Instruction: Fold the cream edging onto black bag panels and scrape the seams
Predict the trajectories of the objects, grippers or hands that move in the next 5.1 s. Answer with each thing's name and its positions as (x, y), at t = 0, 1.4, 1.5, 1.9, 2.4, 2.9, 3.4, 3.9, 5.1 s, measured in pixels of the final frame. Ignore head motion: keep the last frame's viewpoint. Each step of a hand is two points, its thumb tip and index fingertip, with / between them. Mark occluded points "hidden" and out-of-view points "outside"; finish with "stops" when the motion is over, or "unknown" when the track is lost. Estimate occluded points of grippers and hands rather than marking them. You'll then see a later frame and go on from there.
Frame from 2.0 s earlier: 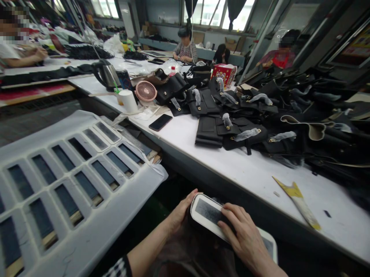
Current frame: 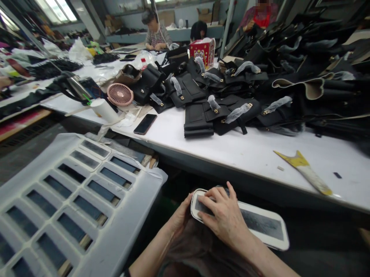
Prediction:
left hand: (192, 193)/(205, 196) (193, 195)/(204, 193) (194, 195)/(204, 193) (195, 197)/(204, 193) (197, 198)/(201, 190) (196, 198)/(201, 190) (198, 198)/(200, 190) (202, 199)/(210, 188) (296, 264)/(296, 247)
right hand: (202, 210)/(199, 202) (199, 211)/(198, 200) (200, 211)/(198, 200) (200, 211)/(198, 199) (202, 210)/(200, 196) (201, 210)/(200, 196) (200, 212)/(200, 195) (301, 203)/(291, 201) unknown

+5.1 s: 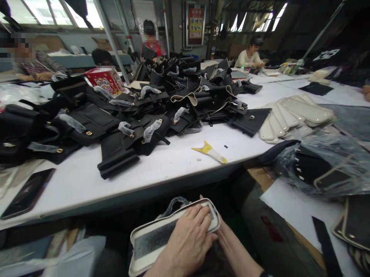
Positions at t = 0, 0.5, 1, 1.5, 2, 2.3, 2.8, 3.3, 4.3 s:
left hand: (216, 235)/(215, 219) (222, 245)/(219, 225) (214, 235)/(214, 224) (212, 238)/(212, 223) (199, 215)/(206, 207) (204, 205)/(210, 201) (204, 203)/(209, 203) (202, 203)/(209, 205) (207, 210)/(209, 204)

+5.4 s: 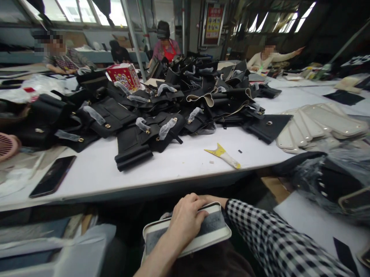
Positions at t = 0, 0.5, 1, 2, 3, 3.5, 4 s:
black bag with cream-edged bottom panel: (187, 232) (188, 230) (188, 232) (189, 236) (186, 240) (182, 239) (185, 242)
left hand: (205, 213)/(210, 205) (207, 211)/(211, 210) (209, 224)/(210, 213) (164, 230)/(165, 215) (146, 215)/(160, 218) (154, 224)/(161, 231) unknown

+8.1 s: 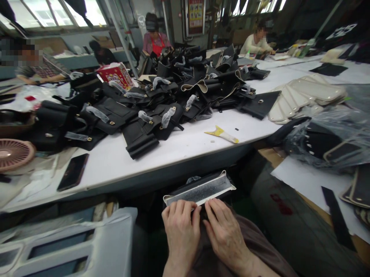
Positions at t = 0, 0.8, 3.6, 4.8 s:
yellow scraper with taped handle: (223, 135) (223, 135) (246, 192) (245, 204)
left hand: (197, 207)/(197, 211) (177, 211)/(162, 199) (234, 187)/(242, 189) (233, 187)/(244, 183)
right hand: (209, 220)/(205, 204) (192, 230)/(181, 214) (242, 188)/(244, 190) (236, 191)/(237, 204)

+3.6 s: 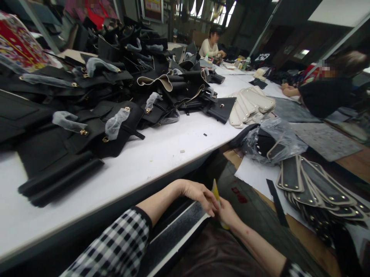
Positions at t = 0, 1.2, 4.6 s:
yellow scraper with taped handle: (219, 204) (224, 226) hidden
left hand: (213, 218)/(219, 212) (211, 214)/(219, 199) (201, 198)/(199, 206)
right hand: (216, 202)/(217, 202) (213, 217)/(215, 230) unknown

